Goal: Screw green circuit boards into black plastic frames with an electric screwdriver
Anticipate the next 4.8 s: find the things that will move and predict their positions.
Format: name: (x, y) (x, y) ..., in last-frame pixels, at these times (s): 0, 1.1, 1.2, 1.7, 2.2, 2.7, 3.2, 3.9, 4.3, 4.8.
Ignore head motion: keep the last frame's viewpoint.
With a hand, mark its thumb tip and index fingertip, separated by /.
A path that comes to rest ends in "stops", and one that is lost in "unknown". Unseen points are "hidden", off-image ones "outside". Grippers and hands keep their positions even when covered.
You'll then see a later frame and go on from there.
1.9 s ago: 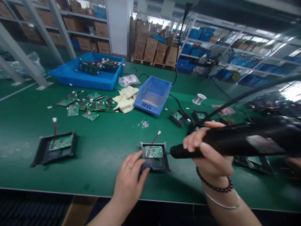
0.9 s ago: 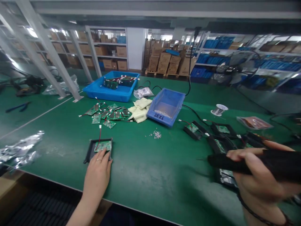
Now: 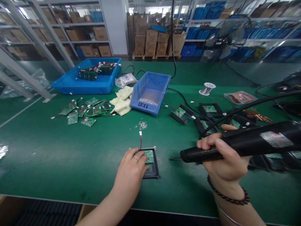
black electric screwdriver: (242, 142) (245, 140) (245, 141) (262, 157) (260, 169) hidden hidden hidden hidden (226, 138)
left hand: (145, 161)/(147, 157) (139, 134)/(145, 133) (137, 134)/(142, 136) (130, 133)/(135, 133) (132, 139)/(138, 134) (146, 157)/(152, 147) (147, 157)/(152, 148) (147, 161)/(152, 147) (146, 163)/(155, 147) (146, 163)/(145, 155)
right hand: (215, 140)/(224, 127) (224, 136)/(225, 133) (225, 137)/(227, 133) (252, 148)/(262, 128) unknown

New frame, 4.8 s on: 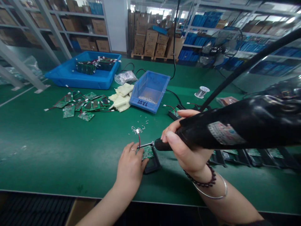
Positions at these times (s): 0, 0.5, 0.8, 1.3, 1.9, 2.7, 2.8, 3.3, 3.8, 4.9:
black electric screwdriver: (223, 129) (206, 125) (197, 127) (191, 111) (221, 127) (224, 154) (216, 151) (193, 135) (187, 142) (218, 154)
left hand: (143, 158)/(143, 150) (143, 156)/(143, 150) (143, 156)/(143, 152) (149, 158)/(150, 152) (138, 145)/(138, 145) (146, 151)/(145, 152) (150, 160)/(149, 159) (159, 170)/(157, 169) unknown
right hand: (165, 133)/(177, 114) (154, 133)/(161, 130) (149, 137)/(155, 133) (170, 109)/(181, 101) (215, 123)/(248, 102) (210, 157)/(229, 118) (182, 150)/(198, 120) (148, 144)/(156, 124) (142, 152)/(144, 125) unknown

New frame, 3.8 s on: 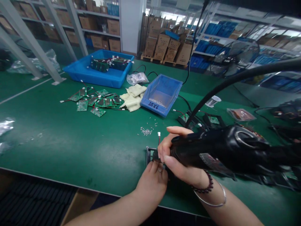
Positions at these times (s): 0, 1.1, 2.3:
black electric screwdriver: (219, 149) (267, 165) (274, 169)
right hand: (163, 154)/(171, 127) (289, 171)/outside (209, 156)/(226, 140)

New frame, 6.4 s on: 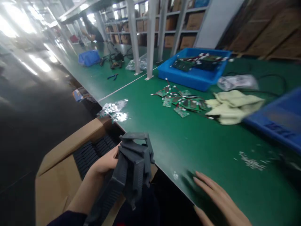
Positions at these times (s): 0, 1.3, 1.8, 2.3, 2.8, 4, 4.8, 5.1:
empty black plastic frame: (136, 141) (262, 152) (262, 152) (222, 150) (218, 147) (189, 141) (181, 143) (181, 143)
empty black plastic frame: (136, 153) outside (240, 191) (216, 167) stops
empty black plastic frame: (133, 171) (277, 218) outside outside outside (265, 201) stops
empty black plastic frame: (113, 191) hidden hidden hidden hidden outside outside outside
green LCD circuit board with red wire: hidden hidden hidden hidden hidden hidden (223, 113) outside
left hand: (131, 164)/(136, 144) (228, 170)/(256, 177) (199, 160)/(203, 173) (184, 142)/(192, 148) (186, 150)/(194, 149) (183, 136)/(181, 125) (215, 112)/(205, 121) outside/(290, 181)
right hand: (204, 203)/(198, 180) outside outside outside outside outside outside outside

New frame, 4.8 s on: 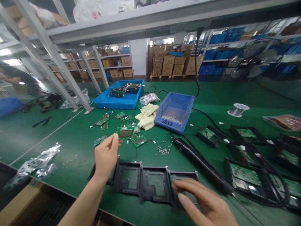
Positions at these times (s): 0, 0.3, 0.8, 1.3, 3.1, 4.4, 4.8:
green LCD circuit board with red wire: (125, 132) (156, 162) (173, 195) (169, 203) hidden (176, 202) (179, 207)
left hand: (116, 136)/(120, 142) (148, 158)/(149, 166) (172, 196)/(168, 185) (173, 198)/(170, 194) (131, 192)/(129, 187) (168, 191)/(173, 189) (175, 196)/(170, 183)
right hand: (181, 196)/(173, 186) (174, 203)/(173, 166) (174, 220)/(160, 176) outside/(154, 183) unknown

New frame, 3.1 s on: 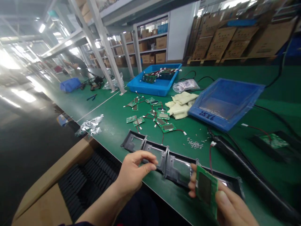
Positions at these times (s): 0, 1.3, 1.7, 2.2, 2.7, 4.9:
green LCD circuit board with red wire: hidden (207, 190) (212, 195) (217, 193) (220, 189) (235, 182)
left hand: (158, 164)/(157, 160) (200, 177)/(207, 178) (208, 184)/(204, 171) (204, 177)/(207, 177) (196, 177)/(202, 179) (104, 123)/(105, 125)

